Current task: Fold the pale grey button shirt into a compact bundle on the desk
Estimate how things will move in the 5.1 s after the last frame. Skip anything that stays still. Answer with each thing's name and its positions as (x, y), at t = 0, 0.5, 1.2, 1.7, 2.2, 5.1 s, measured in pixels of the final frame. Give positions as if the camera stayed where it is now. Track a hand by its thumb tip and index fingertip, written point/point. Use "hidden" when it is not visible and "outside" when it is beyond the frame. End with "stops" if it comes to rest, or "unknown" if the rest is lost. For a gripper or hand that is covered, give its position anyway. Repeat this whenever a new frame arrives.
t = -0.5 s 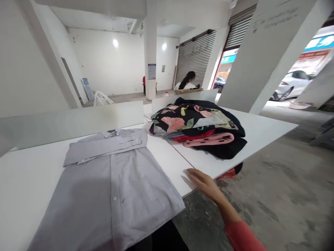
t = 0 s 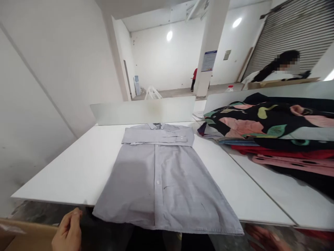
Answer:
pale grey button shirt: (159, 171) (159, 172) (161, 174) (162, 174) (164, 171) (166, 162)
left hand: (80, 210)/(81, 212) (98, 205)/(100, 207) (103, 207)/(102, 206) (91, 219)/(88, 212) (96, 211)/(108, 196) (128, 138)/(125, 139)

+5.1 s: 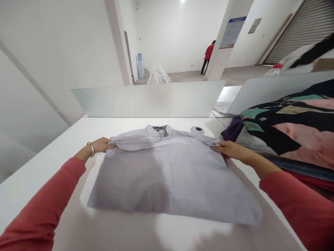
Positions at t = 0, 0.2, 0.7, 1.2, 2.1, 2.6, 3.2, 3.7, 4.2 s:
pale grey button shirt: (170, 173) (171, 174) (165, 175) (166, 178) (162, 176) (160, 176) (162, 176) (168, 174) (168, 174)
left hand: (117, 144)/(115, 144) (134, 136)/(133, 131) (158, 149)/(162, 146) (157, 157)/(157, 142) (158, 159)/(161, 144) (159, 159)/(162, 145) (158, 159)/(162, 145) (157, 158)/(161, 144) (148, 151)/(152, 140)

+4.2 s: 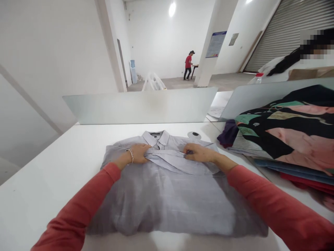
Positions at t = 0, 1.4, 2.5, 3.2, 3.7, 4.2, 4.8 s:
pale grey button shirt: (170, 185) (168, 181) (170, 180) (171, 185) (173, 185) (171, 225) (169, 222)
left hand: (148, 160)/(151, 148) (127, 145)/(125, 142) (118, 156)/(117, 150) (128, 216)/(132, 195) (106, 221)/(116, 214) (71, 229)/(86, 220) outside
right hand: (186, 156)/(185, 155) (203, 148)/(203, 143) (207, 150)/(209, 144) (232, 210)/(225, 188) (265, 229)/(250, 220) outside outside/(312, 250)

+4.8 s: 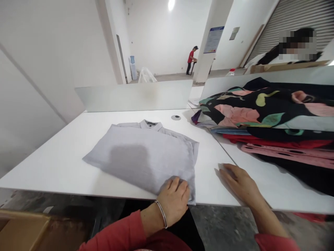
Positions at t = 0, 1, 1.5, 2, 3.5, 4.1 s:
pale grey button shirt: (147, 155) (148, 156) (123, 146) (109, 155) (121, 150) (126, 148)
left hand: (190, 206)/(190, 188) (186, 190)/(182, 182) (115, 148)/(121, 159) (89, 162)/(90, 157) (101, 154)/(93, 150) (105, 160)/(100, 156)
right hand: (222, 171)/(222, 166) (184, 141)/(184, 135) (150, 113)/(149, 108) unknown

